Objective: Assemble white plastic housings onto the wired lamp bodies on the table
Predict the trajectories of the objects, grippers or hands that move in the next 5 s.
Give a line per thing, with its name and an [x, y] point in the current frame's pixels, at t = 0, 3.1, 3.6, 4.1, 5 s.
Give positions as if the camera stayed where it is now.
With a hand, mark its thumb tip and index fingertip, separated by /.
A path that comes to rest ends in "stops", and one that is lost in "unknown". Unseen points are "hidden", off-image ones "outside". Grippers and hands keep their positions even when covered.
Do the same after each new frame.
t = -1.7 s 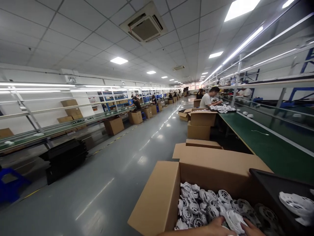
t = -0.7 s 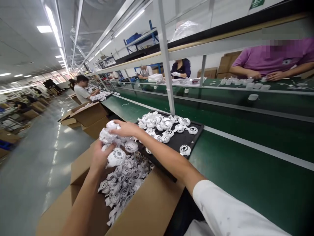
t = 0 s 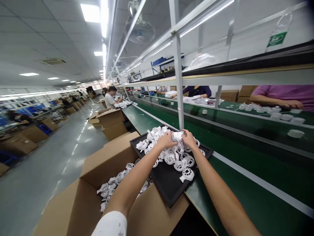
bunch of white plastic housings: hidden [123, 178] [119, 179] [110, 163] [168, 155]
right hand: [180, 134]/[182, 131] [126, 178]/[130, 176] [122, 178]/[126, 176] [114, 160]/[119, 156] [176, 150]/[176, 146]

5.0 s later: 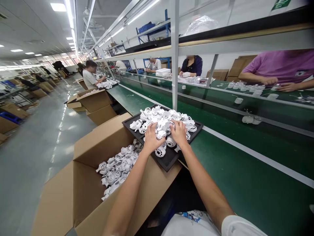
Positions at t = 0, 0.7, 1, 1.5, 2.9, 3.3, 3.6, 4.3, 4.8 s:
wired lamp body: hidden hidden hidden [231, 110] [226, 124] [251, 151] [249, 175] [283, 187] [292, 192]
wired lamp body: hidden hidden hidden hidden [247, 122] [267, 178] outside outside outside
bunch of wired lamp bodies: hidden hidden hidden hidden hidden hidden hidden outside [313, 130]
left hand: [164, 138]/[157, 124] [165, 131]/[166, 126] [173, 141]/[172, 129] [232, 127]/[239, 120] [230, 126]/[227, 122] [254, 155]/[253, 147] [253, 183]/[256, 175] [284, 194]/[293, 183] [291, 137]/[307, 125]
right hand: [171, 125]/[171, 122] [171, 130]/[171, 123] [202, 123]/[202, 117] [234, 112]/[234, 108] [246, 121]/[249, 118] [266, 176]/[271, 169] [288, 192]/[300, 186] outside [312, 138]/outside

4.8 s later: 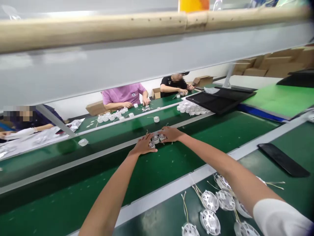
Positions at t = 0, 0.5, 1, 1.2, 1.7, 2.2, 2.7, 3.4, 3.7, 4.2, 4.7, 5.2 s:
bunch of wired lamp bodies: [156, 139] [134, 187] outside outside hidden hidden hidden hidden hidden hidden hidden hidden
wired lamp body: hidden hidden outside outside outside outside outside outside outside outside outside [117, 199]
white plastic housing: hidden hidden hidden hidden hidden hidden hidden outside outside outside outside [119, 190]
left hand: [156, 150]/[154, 135] [140, 191]/[132, 172] outside outside outside outside outside unknown
right hand: [162, 142]/[158, 132] [141, 193]/[137, 172] outside outside outside outside outside unknown

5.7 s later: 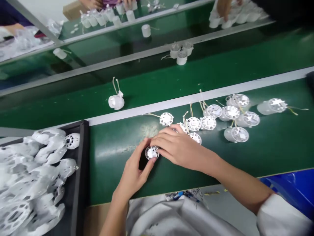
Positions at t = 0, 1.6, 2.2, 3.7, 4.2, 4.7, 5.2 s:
wired lamp body: [152, 153] [143, 161] [142, 160] [109, 98] [84, 103] stops
white plastic housing: hidden outside [133, 163] [107, 96] [84, 102] stops
bunch of wired lamp bodies: hidden hidden [114, 81] [114, 81] [104, 59] [103, 68] [95, 98]
left hand: [154, 161]/[149, 140] outside [145, 165]/[121, 149] [118, 99]/[112, 94] [110, 71]/[98, 53] [108, 75]/[103, 65] [99, 99]/[94, 79]
right hand: [159, 148]/[152, 147] [153, 171]/[143, 167] [141, 170]/[135, 152] [163, 130]/[155, 117] [123, 79]/[110, 57] [112, 83]/[105, 63] [107, 120]/[95, 83]

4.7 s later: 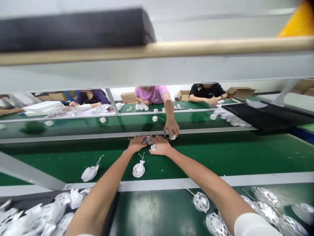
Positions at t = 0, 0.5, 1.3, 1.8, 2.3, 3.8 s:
bunch of wired lamp bodies: [150, 142] [160, 177] outside outside outside [261, 221]
bunch of wired lamp bodies: hidden [168, 132] [168, 132] [168, 132] [168, 132] [153, 154]
left hand: [148, 143]/[146, 136] [153, 172]/[152, 156] outside/[229, 217] outside/[264, 216] outside/[261, 201] [154, 161]/[152, 147]
right hand: [150, 151]/[150, 137] [158, 197]/[160, 164] outside outside/[283, 225] unknown

